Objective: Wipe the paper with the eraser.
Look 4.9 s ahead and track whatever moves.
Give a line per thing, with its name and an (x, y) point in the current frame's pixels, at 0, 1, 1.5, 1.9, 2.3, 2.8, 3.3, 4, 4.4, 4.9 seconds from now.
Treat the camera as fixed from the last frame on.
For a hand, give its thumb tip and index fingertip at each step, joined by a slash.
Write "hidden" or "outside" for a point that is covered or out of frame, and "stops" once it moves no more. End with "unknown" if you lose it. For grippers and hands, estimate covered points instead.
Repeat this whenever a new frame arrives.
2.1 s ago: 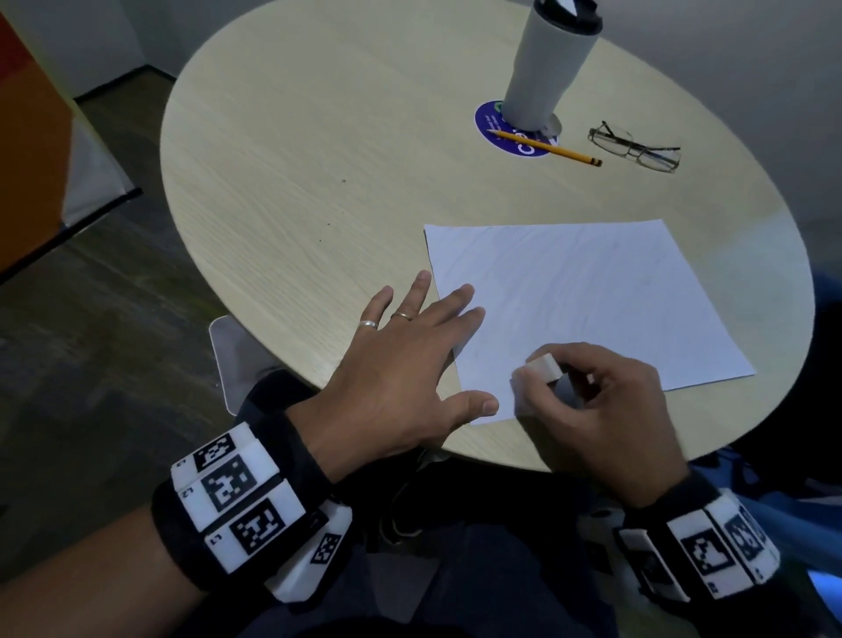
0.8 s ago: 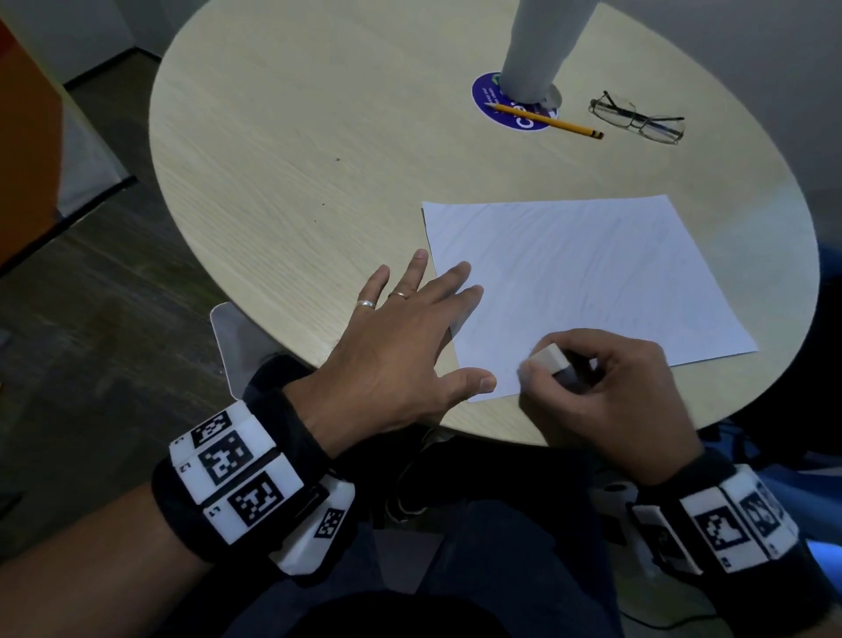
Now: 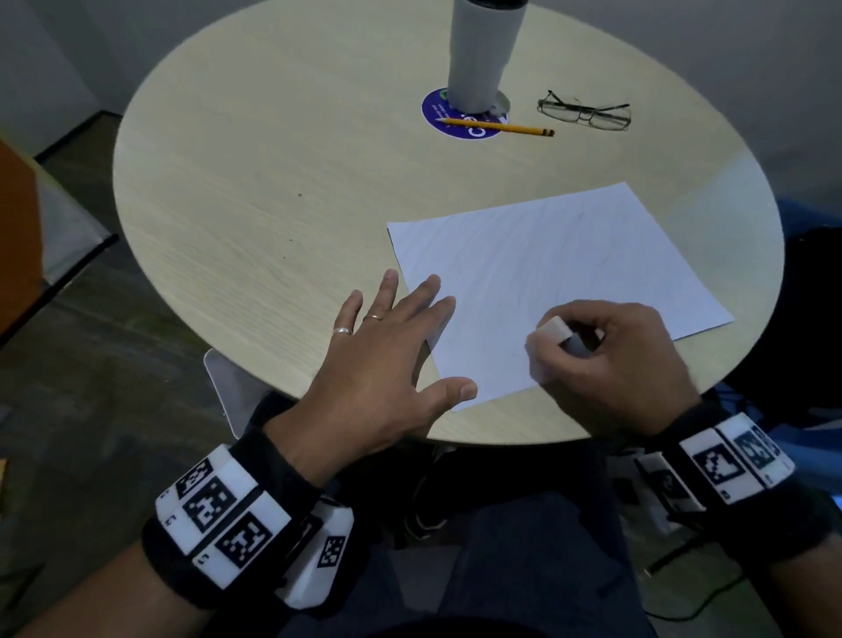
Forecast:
white block eraser: (562, 334) (589, 296) (590, 298) (587, 299) (588, 299) (585, 299) (584, 340) (553, 358) (578, 346) (525, 338)
left hand: (478, 383)/(453, 294) (597, 455)/(578, 351) (525, 428)/(526, 336) (426, 329)/(410, 244) (382, 279)/(347, 203) (448, 336)/(419, 255) (479, 356)/(457, 311) (490, 359)/(475, 294) (490, 360)/(475, 295) (466, 424)/(464, 356)
right hand: (538, 337)/(545, 348) (570, 290)/(568, 305) (570, 294)/(572, 311) (564, 298)/(565, 313) (561, 298)/(563, 313) (562, 299)/(562, 312) (562, 348)/(574, 341) (539, 371)/(547, 375) (560, 360)/(569, 365) (511, 346)/(514, 346)

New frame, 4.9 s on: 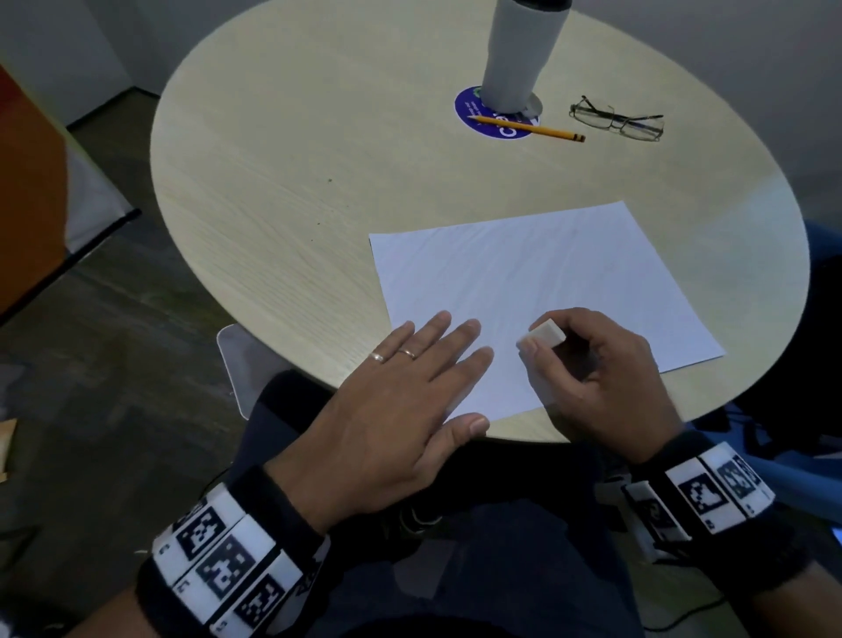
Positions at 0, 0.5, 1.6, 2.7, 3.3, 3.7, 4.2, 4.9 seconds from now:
white block eraser: (545, 337) (553, 357) (561, 337) (537, 337) (530, 329) (540, 325) (556, 315) (540, 324)
white sheet of paper: (534, 297) (528, 296) (520, 285) stops
left hand: (481, 416)/(482, 351) (446, 436)/(472, 347) (442, 413)/(489, 363) (434, 410)/(492, 352) (485, 395)/(498, 362) (482, 397)/(498, 364) (484, 397)/(499, 365) (508, 449)/(499, 361)
right hand: (531, 344)/(534, 344) (536, 362)/(543, 355) (543, 345)/(547, 352) (522, 347)/(521, 346) (515, 340)/(515, 341) (524, 333)/(526, 341) (537, 325)/(539, 331) (522, 328)/(523, 335)

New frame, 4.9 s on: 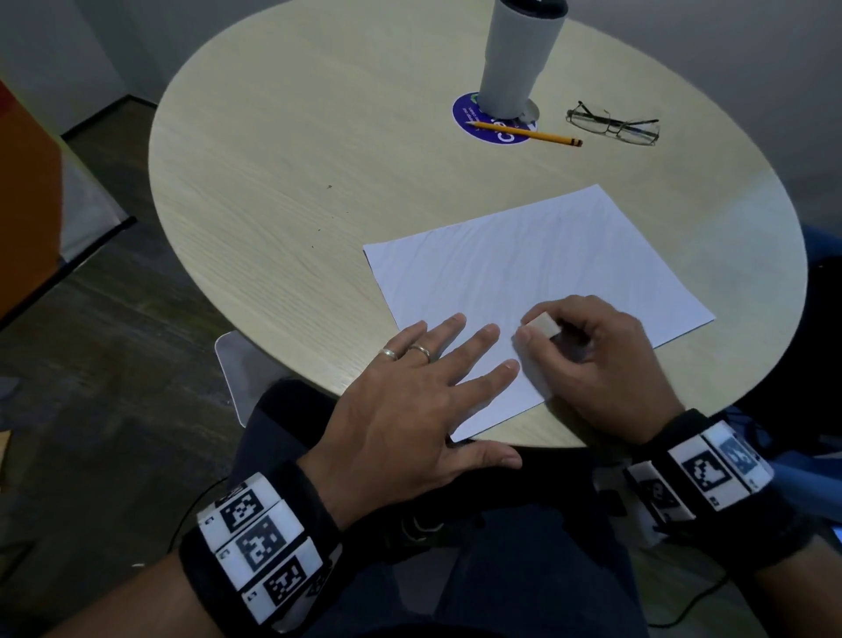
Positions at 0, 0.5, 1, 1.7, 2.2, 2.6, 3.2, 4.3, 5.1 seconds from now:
white block eraser: (543, 328) (559, 318) (539, 334) (554, 333) (570, 320) (554, 346) (572, 341) (549, 371) (547, 381)
left hand: (514, 455)/(502, 365) (512, 447)/(500, 364) (512, 446)/(500, 367) (514, 444)/(501, 367) (515, 444)/(502, 368) (514, 444)/(501, 367) (513, 445)/(489, 367) (511, 450)/(482, 409) (513, 454)/(483, 410)
right hand: (525, 332)/(526, 339) (543, 321)/(541, 331) (522, 341)/(522, 350) (533, 342)/(534, 349) (549, 328)/(549, 332) (537, 360)/(537, 364) (553, 351)/(556, 361) (535, 392)/(538, 387) (533, 401)/(538, 394)

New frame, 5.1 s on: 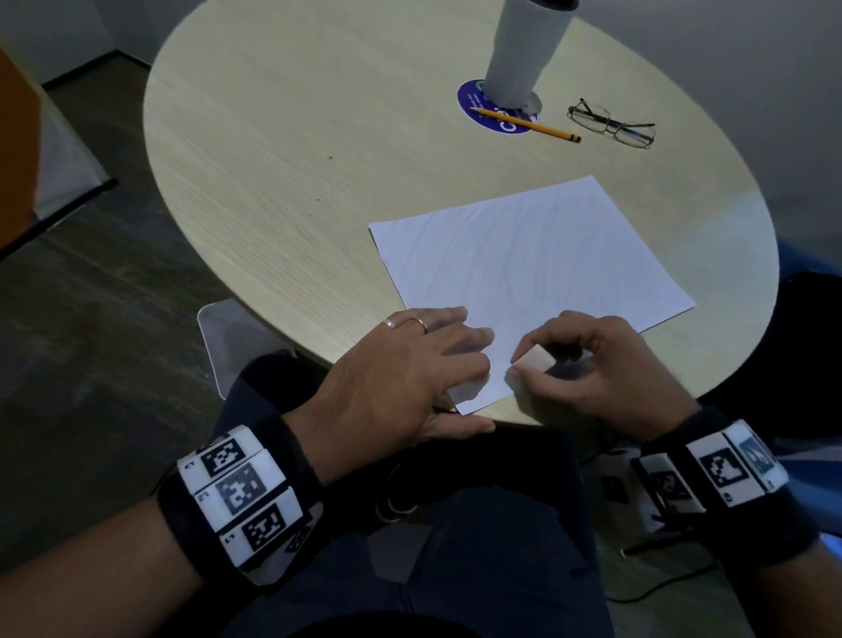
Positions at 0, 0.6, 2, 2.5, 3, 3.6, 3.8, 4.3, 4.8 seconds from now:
white block eraser: (533, 362) (573, 341) (588, 325) (623, 299) (578, 317) (569, 343) (577, 339) (590, 335) (576, 327)
left hand: (496, 428)/(469, 386) (495, 426)/(466, 390) (495, 428)/(468, 388) (492, 427)/(468, 385) (491, 422)/(491, 368) (494, 424)/(493, 372) stops
right hand: (518, 380)/(523, 373) (556, 355)/(563, 352) (569, 338)/(576, 341) (607, 296)/(608, 290) (570, 322)/(564, 317) (552, 356)/(559, 359) (561, 352)/(567, 357) (571, 348)/(577, 354) (561, 336)/(565, 344)

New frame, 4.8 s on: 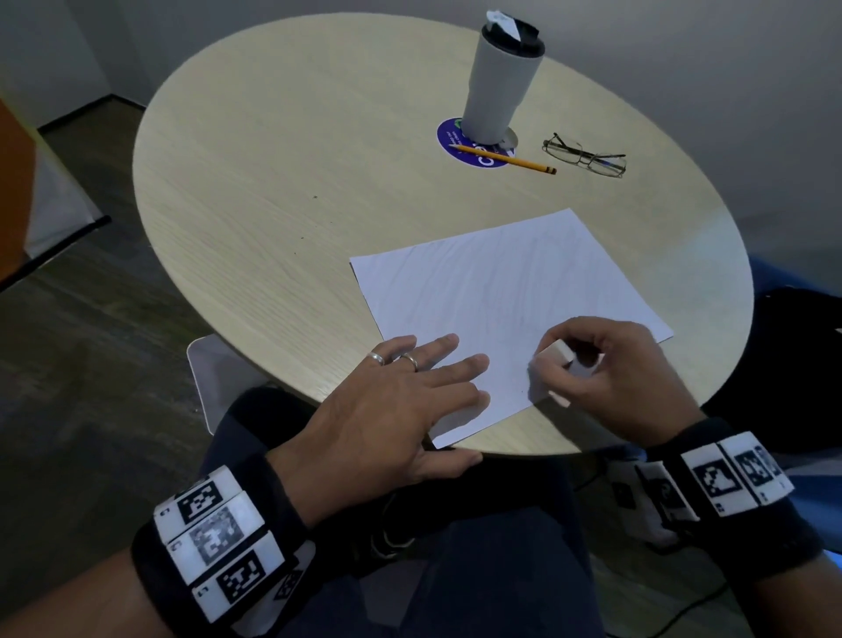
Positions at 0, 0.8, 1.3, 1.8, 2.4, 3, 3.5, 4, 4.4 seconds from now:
white block eraser: (556, 355) (544, 349) (563, 338) (554, 347) (552, 339) (584, 321) (600, 313) (608, 311) (619, 313)
left hand: (481, 457)/(477, 408) (482, 459)/(479, 411) (481, 460)/(479, 411) (481, 458)/(477, 409) (481, 458)/(476, 411) (480, 458)/(478, 409) (591, 453)/(551, 332) (524, 402)/(472, 292) (576, 401)/(545, 298)
right hand: (543, 364)/(546, 372) (531, 357)/(538, 367) (544, 345)/(549, 352) (537, 355)/(541, 366) (534, 346)/(535, 353) (569, 320)/(571, 328) (589, 303)/(584, 315) (595, 303)/(591, 320) (605, 304)/(604, 323)

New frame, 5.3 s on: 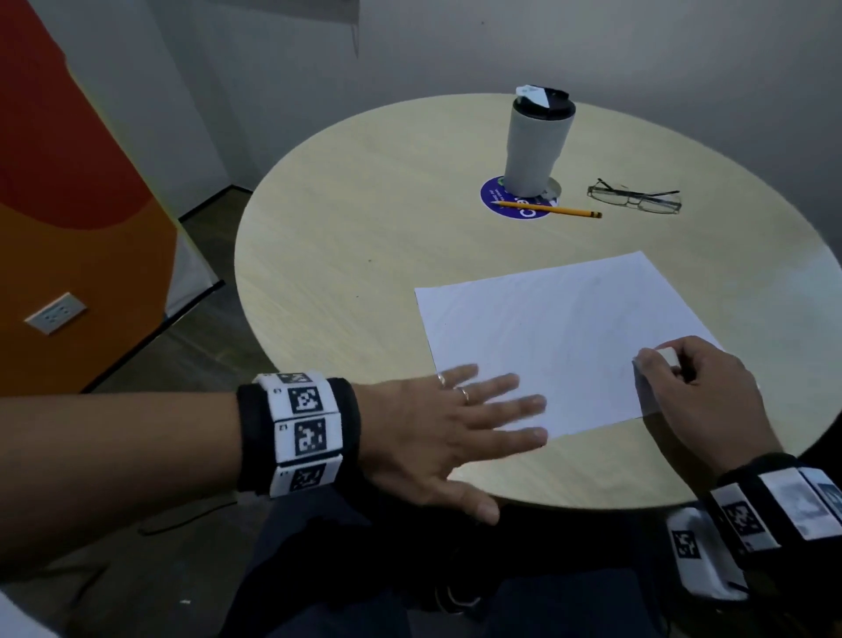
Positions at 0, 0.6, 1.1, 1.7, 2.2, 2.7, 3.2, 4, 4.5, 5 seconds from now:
white block eraser: (664, 359) (665, 359) (666, 359) (663, 357) (625, 408) (571, 420) (576, 423) (568, 406) (591, 377) (570, 385)
white sheet of paper: (568, 342) (569, 345) (578, 345) (563, 343) (523, 361) (497, 356) stops
left hand: (493, 502)/(539, 423) (560, 406)/(581, 350) (483, 369)/(477, 301) (514, 404)/(494, 332) (496, 447)/(504, 455) (529, 498)/(524, 418) (535, 514)/(521, 412) (538, 511)/(522, 415) (537, 513)/(523, 414) (531, 504)/(527, 408)
right hand: (646, 351)/(647, 368) (647, 351)/(647, 369) (646, 350)/(646, 371) (641, 353)/(642, 362) (604, 412)/(613, 421) (558, 426)/(570, 430) (562, 434)/(573, 441) (555, 413)/(564, 422) (578, 387)/(582, 401) (555, 393)/(565, 408)

